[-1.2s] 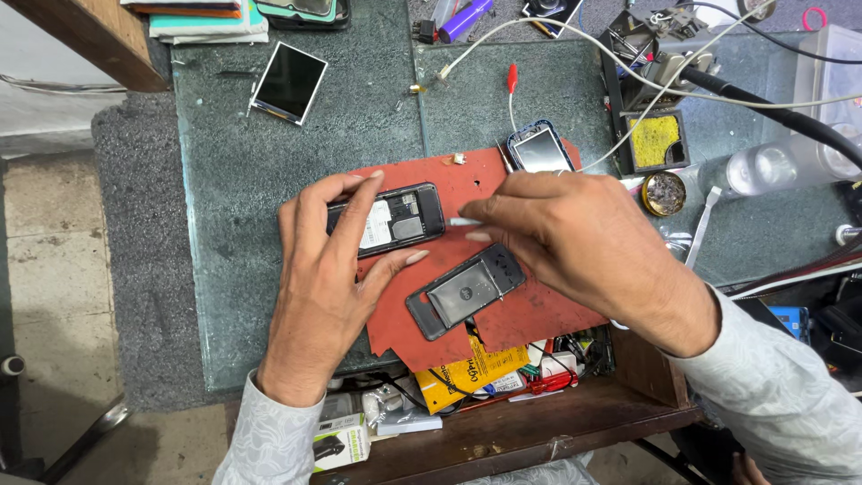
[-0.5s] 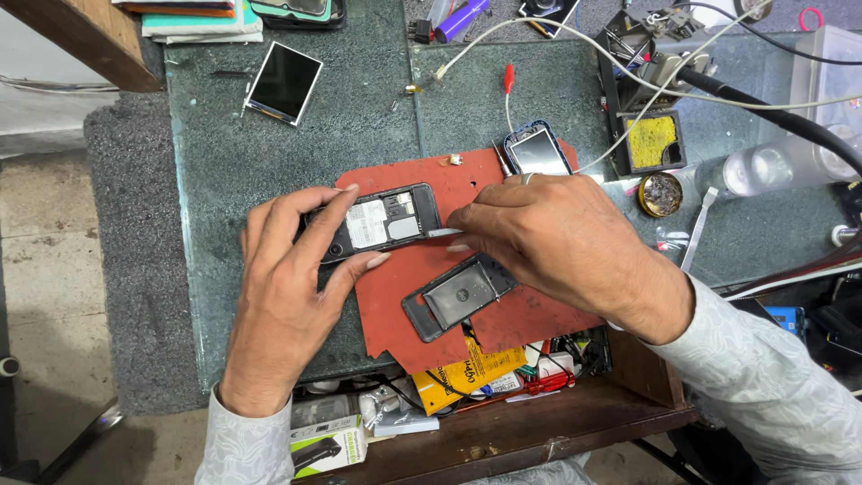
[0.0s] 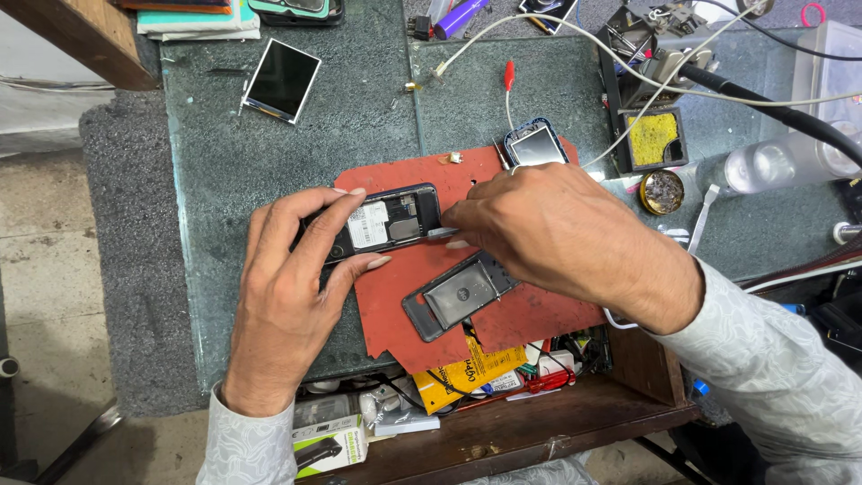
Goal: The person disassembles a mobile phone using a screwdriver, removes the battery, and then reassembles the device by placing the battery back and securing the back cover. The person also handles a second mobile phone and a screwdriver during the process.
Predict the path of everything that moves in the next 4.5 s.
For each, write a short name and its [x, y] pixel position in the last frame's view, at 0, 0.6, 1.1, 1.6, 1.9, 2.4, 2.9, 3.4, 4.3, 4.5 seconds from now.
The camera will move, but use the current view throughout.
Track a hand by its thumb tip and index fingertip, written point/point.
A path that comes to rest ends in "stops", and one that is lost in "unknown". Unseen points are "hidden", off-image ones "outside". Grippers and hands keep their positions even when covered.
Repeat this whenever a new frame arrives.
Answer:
thin silver pry tool: [442, 232] [436, 233] [438, 233] [438, 235] [434, 234] [430, 234] [423, 235] [432, 239] [421, 236] [421, 235]
right hand: [462, 242]/[462, 232] [472, 240]/[449, 227] [474, 249]/[457, 229] [473, 251]/[461, 234] [481, 247]/[453, 224] [475, 256]/[450, 226] [468, 263]/[446, 221] [476, 256]/[455, 222] [460, 249]/[434, 226] [456, 246]/[431, 224]

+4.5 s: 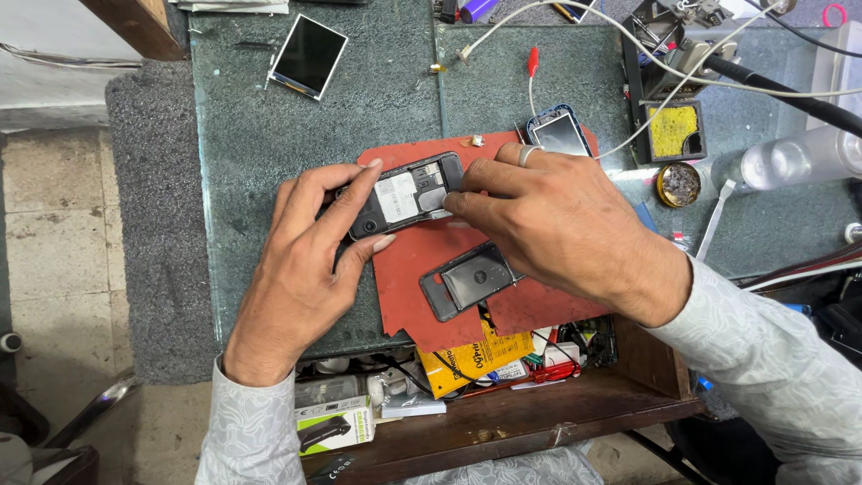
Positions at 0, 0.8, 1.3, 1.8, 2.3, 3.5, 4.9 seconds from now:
thin silver pry tool: [440, 214] [436, 213] [436, 217] [429, 216] [416, 221] [422, 172] [397, 177]
left hand: [386, 246]/[381, 162] [380, 244]/[386, 166] [382, 238]/[381, 167] [386, 246]/[374, 158] [381, 250]/[374, 159] [384, 255]/[368, 152] [384, 252]/[361, 153]
right hand: [475, 226]/[451, 203] [483, 217]/[451, 208] [482, 237]/[454, 203] [474, 230]/[445, 205] [449, 238]/[430, 209] [461, 181]/[432, 161] [438, 193]/[416, 161]

